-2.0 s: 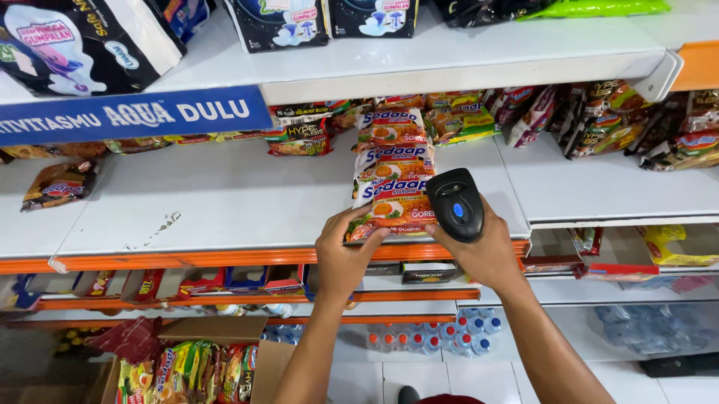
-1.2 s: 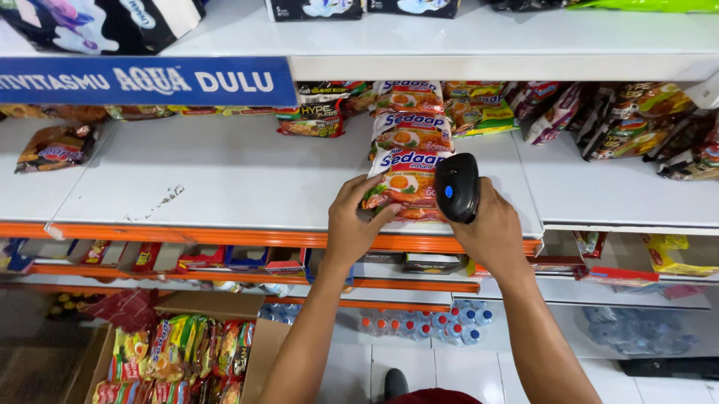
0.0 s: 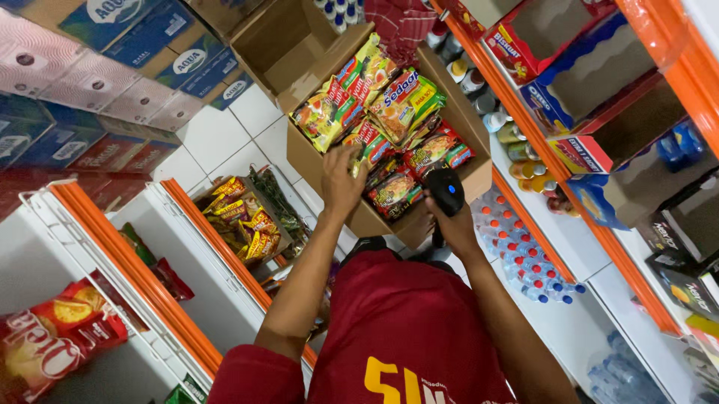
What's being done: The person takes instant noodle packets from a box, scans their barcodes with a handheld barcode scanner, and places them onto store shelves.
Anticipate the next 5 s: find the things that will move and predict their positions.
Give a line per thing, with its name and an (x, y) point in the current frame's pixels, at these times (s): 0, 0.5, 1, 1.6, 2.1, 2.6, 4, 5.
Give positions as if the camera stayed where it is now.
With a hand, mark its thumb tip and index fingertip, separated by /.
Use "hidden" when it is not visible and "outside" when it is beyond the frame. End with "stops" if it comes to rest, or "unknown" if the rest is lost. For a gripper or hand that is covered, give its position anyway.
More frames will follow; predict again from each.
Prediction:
black handheld barcode scanner: (445, 194) (445, 182) (444, 158) (480, 153) (492, 156) (425, 198) (712, 342) outside
yellow Indomie Ayam Bawang noodle packet: (322, 118) (332, 97) (368, 139) (398, 134) (399, 128) (403, 121) (715, 325) outside
left hand: (366, 162)/(358, 147) (336, 136)/(325, 96) (332, 127)/(347, 132) (392, 152)/(381, 112) (384, 146)/(375, 112) (390, 141)/(374, 100) (636, 379)/(680, 345) outside
right hand: (428, 202)/(428, 192) (428, 189)/(428, 184) (424, 167)/(428, 153) (441, 166)/(458, 149) (461, 161)/(467, 151) (402, 212)/(416, 191) (660, 344)/(680, 301) outside

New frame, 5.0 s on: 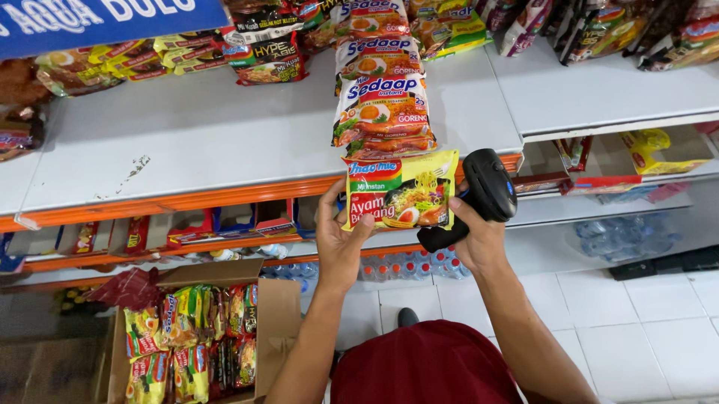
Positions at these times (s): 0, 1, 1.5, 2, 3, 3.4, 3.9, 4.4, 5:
black handheld barcode scanner: (486, 189) (311, 182) (212, 184) (109, 227) (128, 288) (217, 332) (224, 328) (229, 332) (170, 299)
yellow Indomie Ayam Bawang noodle packet: (400, 192) (229, 200) (172, 193) (116, 134) stops
yellow Indomie Ayam Bawang noodle packet: (148, 378) (148, 378) (148, 378) (148, 378) (148, 378) (148, 378) (148, 378) (130, 362) (129, 357)
left hand: (370, 214)/(345, 181) (208, 227)/(189, 214) (165, 214)/(142, 189) (107, 250)/(146, 221) (145, 294)/(149, 282) (221, 357)/(188, 343) (157, 368)/(133, 359) (142, 371)/(119, 366) (92, 372)/(102, 354)
right hand: (451, 204)/(465, 183) (291, 206)/(296, 185) (205, 208)/(218, 182) (108, 286)/(102, 230) (146, 315)/(154, 286) (223, 345)/(228, 337) (221, 342)/(226, 338) (225, 347)/(230, 344) (167, 335)/(169, 314)

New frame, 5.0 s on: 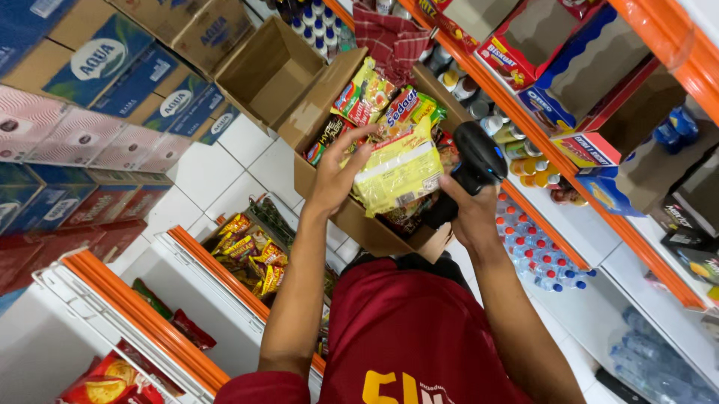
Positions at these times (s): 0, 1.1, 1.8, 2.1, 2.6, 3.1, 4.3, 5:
black handheld barcode scanner: (477, 156) (479, 200) (446, 217) (501, 204) (696, 190) outside outside (452, 199)
yellow Indomie Ayam Bawang noodle packet: (397, 169) (409, 137) (410, 136) (427, 147) (584, 150) (707, 86) outside outside
yellow Indomie Ayam Bawang noodle packet: (371, 184) (371, 184) (371, 184) (371, 184) (371, 184) (371, 184) (371, 184) (382, 171)
left hand: (370, 155)/(379, 139) (402, 166)/(381, 123) (403, 166)/(382, 124) (430, 181)/(398, 137) (582, 236)/(631, 184) (704, 124)/outside (626, 126)/(643, 119) (387, 184)/(382, 168)
right hand: (440, 185)/(452, 164) (459, 212)/(463, 204) (429, 237)/(435, 223) (464, 215)/(473, 193) (610, 193)/(650, 160) outside outside (438, 209)/(436, 205)

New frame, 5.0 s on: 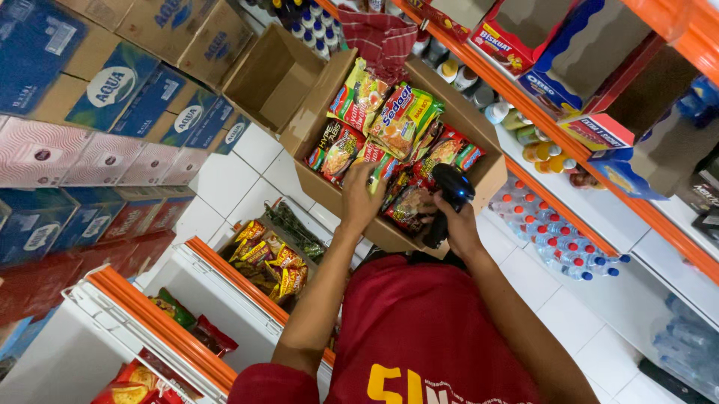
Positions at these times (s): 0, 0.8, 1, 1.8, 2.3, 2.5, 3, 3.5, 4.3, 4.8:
black handheld barcode scanner: (452, 186) (446, 186) (449, 186) (491, 171) (509, 170) (507, 181) (437, 215) (546, 183) outside outside
yellow Indomie Ayam Bawang noodle packet: (376, 166) (363, 113) (385, 145) (432, 184) (424, 174) (414, 159) (410, 152) (494, 159) outside outside
left hand: (383, 178)/(376, 163) (352, 137)/(356, 141) (370, 172)/(373, 166) (399, 186)/(422, 178) (395, 183)/(411, 173) (391, 179)/(405, 165) (388, 172)/(399, 158) (467, 191)/(464, 147) (690, 89)/outside outside
right hand: (438, 198)/(437, 193) (436, 195)/(428, 192) (439, 193)/(433, 191) (447, 194)/(465, 168) (468, 190)/(482, 176) (479, 193)/(482, 188) (421, 235)/(426, 228) (502, 194)/(521, 163) outside outside

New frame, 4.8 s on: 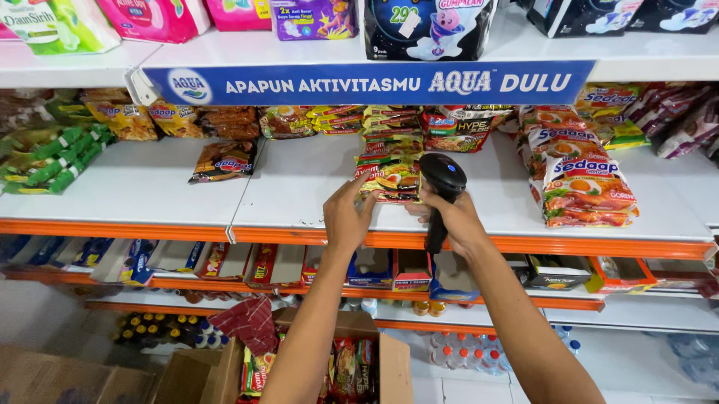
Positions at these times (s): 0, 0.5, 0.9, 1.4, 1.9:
black handheld barcode scanner: (443, 178) (462, 187) (393, 331) (366, 361) (363, 359)
left hand: (379, 193)/(369, 172) (373, 199)/(346, 166) (359, 357)/(360, 351) (308, 393)/(296, 382) (320, 386)/(276, 363)
right hand: (425, 193)/(424, 186) (437, 206)/(436, 189) (383, 350)/(380, 338) (362, 372)/(359, 377) (359, 369)/(357, 374)

